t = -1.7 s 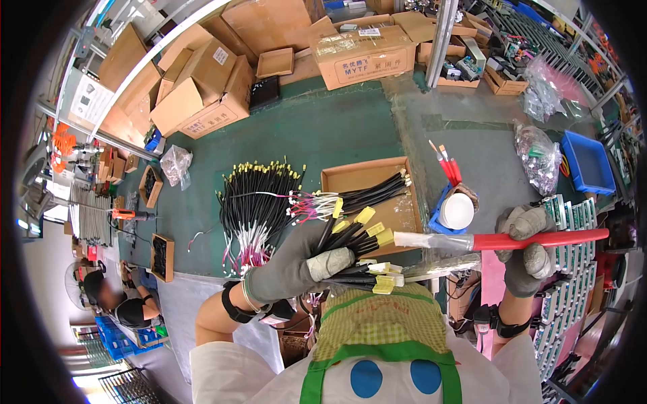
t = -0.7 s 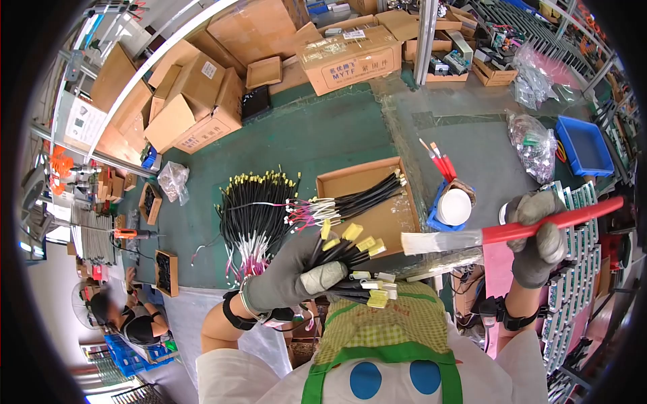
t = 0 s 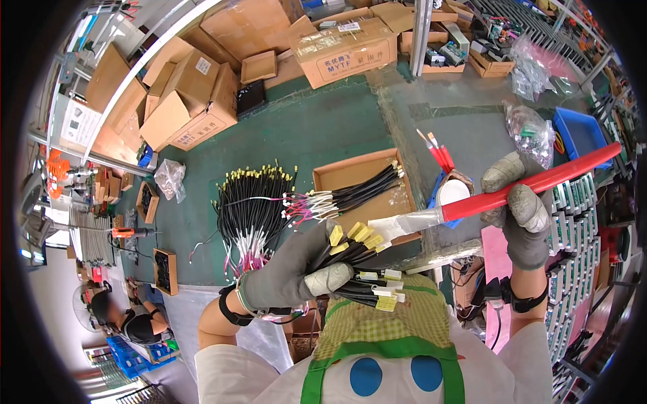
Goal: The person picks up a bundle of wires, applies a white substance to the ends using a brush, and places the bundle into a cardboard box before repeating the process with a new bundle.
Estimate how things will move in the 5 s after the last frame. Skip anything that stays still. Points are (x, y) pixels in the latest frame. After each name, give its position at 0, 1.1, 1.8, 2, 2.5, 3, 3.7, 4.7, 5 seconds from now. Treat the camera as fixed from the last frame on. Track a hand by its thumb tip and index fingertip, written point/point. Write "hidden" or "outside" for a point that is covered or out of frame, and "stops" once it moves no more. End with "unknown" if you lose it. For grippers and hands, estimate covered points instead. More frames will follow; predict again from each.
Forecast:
red-handled flat brush: (487, 202) (498, 263) (492, 247) (478, 245) (540, 195) (498, 198) (528, 179) (520, 195) (541, 179)
bundle of black wires with yellow tags: (332, 269) (262, 249) (253, 244) (255, 241) (265, 221) (336, 213) (348, 243) (350, 273) (348, 273)
left hand: (350, 271)/(357, 239) (322, 278)/(331, 284) (318, 277)/(307, 270) (323, 273)/(311, 263) (344, 249)/(330, 241) (367, 195)/(362, 203) (380, 228)/(387, 215) (379, 259)/(372, 258) (378, 263)/(369, 253)
right hand: (515, 195)/(488, 177) (548, 232)/(515, 239) (524, 214)/(499, 230) (509, 209)/(485, 229) (553, 184)/(540, 192) (486, 193)/(480, 197) (552, 176)/(538, 172) (535, 193)/(523, 167) (570, 170)/(554, 154)

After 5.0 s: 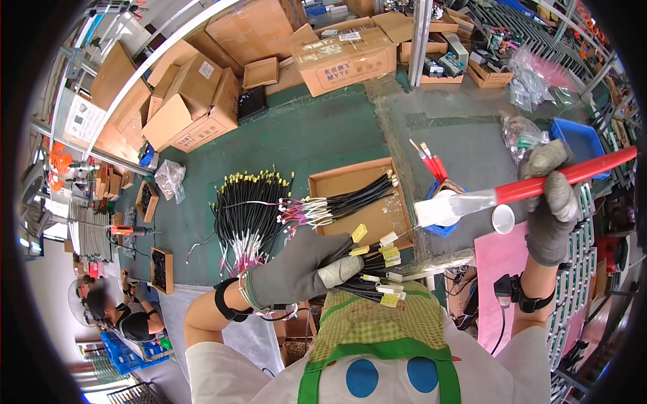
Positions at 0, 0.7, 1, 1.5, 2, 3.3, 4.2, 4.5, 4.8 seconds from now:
red-handled flat brush: (522, 189) (489, 281) (489, 287) (492, 290) (480, 278) (455, 205) (475, 228) (451, 239) (439, 234)
bundle of black wires with yellow tags: (332, 275) (255, 246) (254, 246) (253, 246) (255, 244) (301, 283) (295, 294) stops
left hand: (359, 267)/(353, 258) (327, 281)/(320, 279) (323, 274)/(320, 279) (318, 271)/(330, 275) (318, 272)/(332, 271) (327, 253)/(337, 269) (324, 273)/(331, 298) (327, 269)/(329, 301) (321, 265)/(321, 301)
right hand: (552, 180)/(537, 164) (520, 289)/(517, 258) (518, 309)/(516, 264) (521, 324)/(517, 273) (506, 302)/(500, 256) (481, 214)/(466, 184) (504, 259)/(490, 226) (474, 270)/(469, 242) (445, 262)/(446, 242)

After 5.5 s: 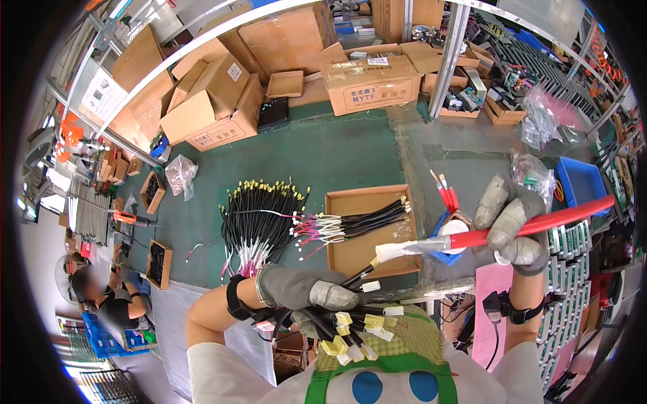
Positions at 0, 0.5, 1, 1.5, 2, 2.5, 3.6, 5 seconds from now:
red-handled flat brush: (485, 237) (496, 235) (520, 206) (524, 253) (512, 236) (502, 221) (482, 212) (461, 202)
bundle of black wires with yellow tags: (319, 313) (306, 298) (336, 269) (358, 216) (347, 217) (351, 220) (344, 214) (344, 214)
bundle of black wires with yellow tags: hidden hidden hidden hidden hidden hidden (228, 234) (212, 232)
left hand: (355, 296)/(350, 318) (343, 288)/(355, 302) (371, 256)/(375, 260) (397, 216)/(394, 203) (380, 211)/(378, 198) (386, 216)/(376, 196) (231, 215)/(234, 216) (220, 226)/(219, 227)
right hand: (509, 257)/(497, 240) (523, 250)/(503, 239) (539, 221)/(524, 206) (530, 258)/(527, 248) (517, 240)/(516, 231) (505, 224)/(501, 212) (484, 217)/(478, 204) (464, 206)/(460, 192)

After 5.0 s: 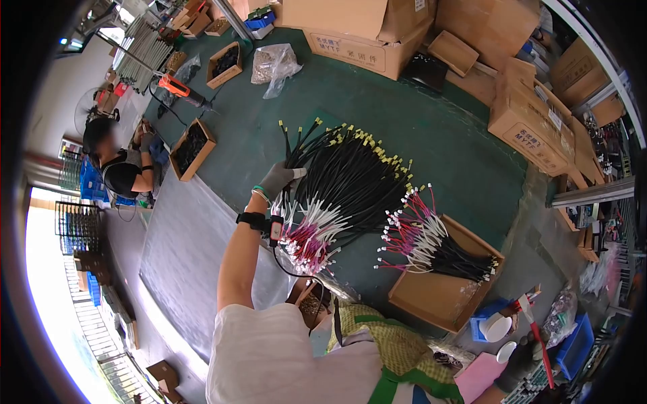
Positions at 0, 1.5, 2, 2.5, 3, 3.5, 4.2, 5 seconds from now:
red-handled flat brush: (539, 339) (546, 343) (577, 320) (576, 351) hidden hidden (566, 384) hidden
bundle of black wires with yellow tags: (289, 172) (265, 170) (508, 346) (514, 367) (490, 364) (477, 367) (484, 364) (518, 355)
left hand: (305, 172)/(301, 170) (279, 144)/(295, 151) (515, 358)/(512, 339) (512, 370)/(515, 353) (490, 386)/(493, 369) (479, 384)/(482, 366) (488, 377)/(489, 362) (544, 352)/(539, 342)
right hand: (538, 346)/(543, 330) (554, 356)/(558, 326) (556, 323)/(578, 300) (557, 354)/(587, 328) unknown

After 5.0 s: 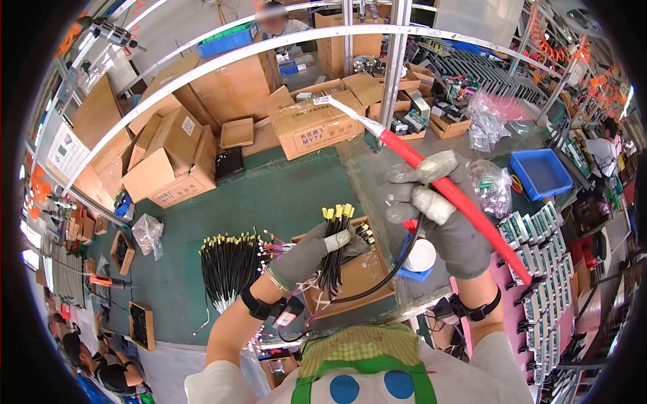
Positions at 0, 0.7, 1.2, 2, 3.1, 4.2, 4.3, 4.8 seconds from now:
red-handled flat brush: (435, 179) (393, 285) (384, 280) (433, 273) (427, 274) (450, 251) (453, 250) (487, 251)
bundle of black wires with yellow tags: (333, 258) (363, 253) (389, 249) (370, 314) (359, 310) (346, 296) (346, 293) (358, 286)
left hand: (352, 233)/(356, 232) (442, 301)/(435, 298) (451, 276)/(442, 252) (391, 314)/(389, 307) (378, 305)/(373, 312) (365, 291)/(358, 294) (366, 290)/(357, 291) (380, 287)/(371, 285)
right hand: (415, 195)/(416, 172) (389, 300)/(379, 265) (363, 281)/(364, 255) (406, 281)/(413, 257) (403, 287)/(409, 262) (435, 248)/(434, 255) (444, 243)/(438, 253) (508, 241)/(495, 251)

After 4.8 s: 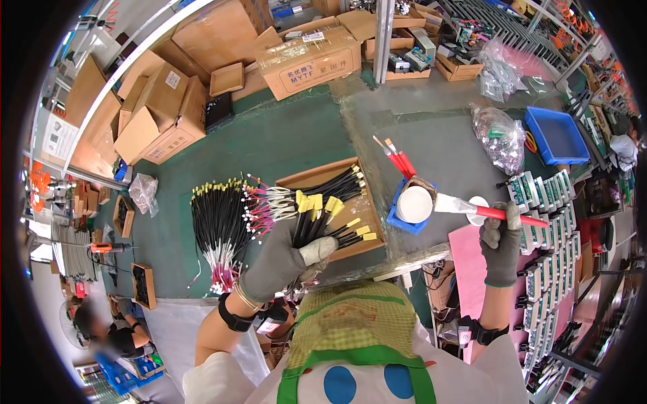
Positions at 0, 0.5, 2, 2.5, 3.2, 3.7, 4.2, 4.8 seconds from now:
red-handled flat brush: (489, 212) (470, 264) (464, 242) (456, 235) (491, 200) (455, 210) (482, 221) (467, 244)
bundle of black wires with yellow tags: (309, 240) (301, 257) (291, 251) (286, 250) (294, 249) (293, 250) (295, 244) (292, 253)
left hand: (335, 244)/(328, 239) (335, 268)/(321, 270) (318, 254)/(307, 268) (303, 257)/(310, 260) (311, 248)/(318, 252) (316, 250)/(313, 239) (320, 242)/(312, 262) (320, 256)/(317, 263)
right hand: (516, 204)/(499, 214) (496, 286)/(487, 250) (498, 254)/(483, 222) (483, 259)/(472, 223) (506, 199)/(496, 190) (441, 205)/(440, 211) (516, 235)/(500, 213) (481, 273)/(477, 232)

